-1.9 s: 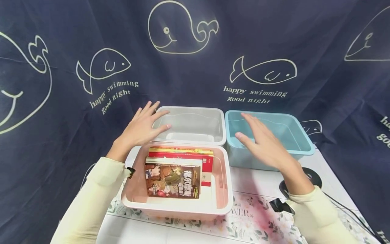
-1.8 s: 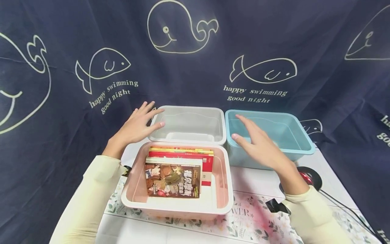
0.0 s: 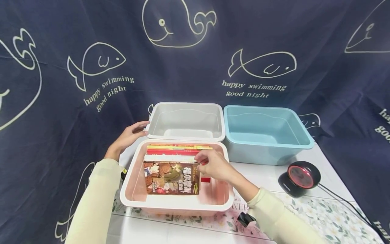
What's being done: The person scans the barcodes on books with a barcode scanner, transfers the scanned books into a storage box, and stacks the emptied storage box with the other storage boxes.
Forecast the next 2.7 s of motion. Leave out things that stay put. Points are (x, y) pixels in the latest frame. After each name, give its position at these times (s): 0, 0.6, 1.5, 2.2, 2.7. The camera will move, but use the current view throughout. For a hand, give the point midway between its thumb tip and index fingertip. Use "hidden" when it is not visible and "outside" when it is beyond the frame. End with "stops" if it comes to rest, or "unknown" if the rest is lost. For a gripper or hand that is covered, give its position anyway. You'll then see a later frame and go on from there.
brown illustrated book: (172, 178) (172, 179) (172, 181) (174, 181) (178, 166)
right hand: (200, 165) (199, 167) (197, 173) (198, 167) (206, 154)

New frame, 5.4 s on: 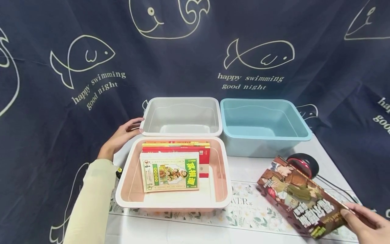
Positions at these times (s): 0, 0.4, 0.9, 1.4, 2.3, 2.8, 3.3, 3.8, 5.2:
brown illustrated book: (301, 198) (289, 158) (251, 116) (203, 104) (173, 124) (173, 130) (170, 132) hidden hidden
right hand: (350, 207) (337, 162) (292, 110) (237, 92) (198, 113) (194, 127) (194, 131) (194, 131) (202, 156)

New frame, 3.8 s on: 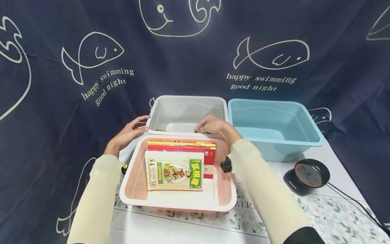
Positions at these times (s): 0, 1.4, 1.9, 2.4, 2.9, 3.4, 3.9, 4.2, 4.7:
cream book with green and yellow title panel: (175, 174) (175, 174) (174, 174) (172, 185) (172, 184) (175, 169) (206, 127) (239, 119) (276, 137)
right hand: (200, 131) (207, 158) (207, 160) (199, 169) (195, 171) (203, 156) (245, 120) (282, 115) (326, 141)

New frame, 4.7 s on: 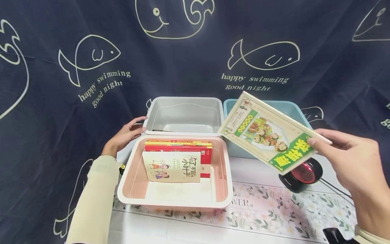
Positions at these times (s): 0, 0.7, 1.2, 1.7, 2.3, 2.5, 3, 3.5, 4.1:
cream book with green and yellow title panel: (269, 134) (295, 176) (299, 189) (303, 202) (282, 133) (263, 113) (215, 99) (193, 96) (180, 118)
right hand: (316, 137) (340, 182) unknown

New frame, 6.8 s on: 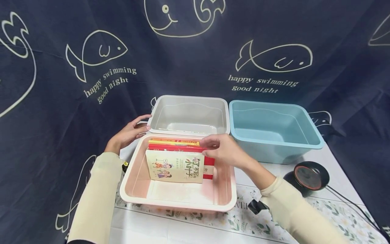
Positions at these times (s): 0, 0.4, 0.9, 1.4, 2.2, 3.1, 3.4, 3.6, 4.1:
pale green book with cartoon children: (175, 167) (175, 167) (175, 167) (175, 167) (174, 172) (175, 171) (174, 166) (176, 159) (204, 127)
right hand: (205, 149) (207, 154) (205, 155) (202, 154) (200, 159) (196, 162) (197, 158) (203, 150) (238, 125)

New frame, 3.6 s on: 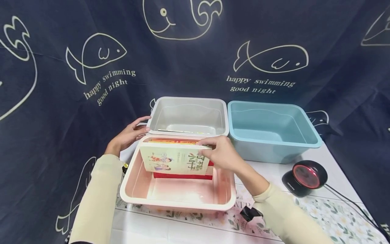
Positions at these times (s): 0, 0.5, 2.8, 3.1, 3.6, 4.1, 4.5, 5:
pale green book with cartoon children: (175, 159) (202, 127) (306, 208) (301, 178) (276, 133) (233, 100) (211, 94) (196, 100)
right hand: (201, 150) (235, 125) (340, 217) (342, 191) (317, 138) (265, 98) (237, 91) (220, 93)

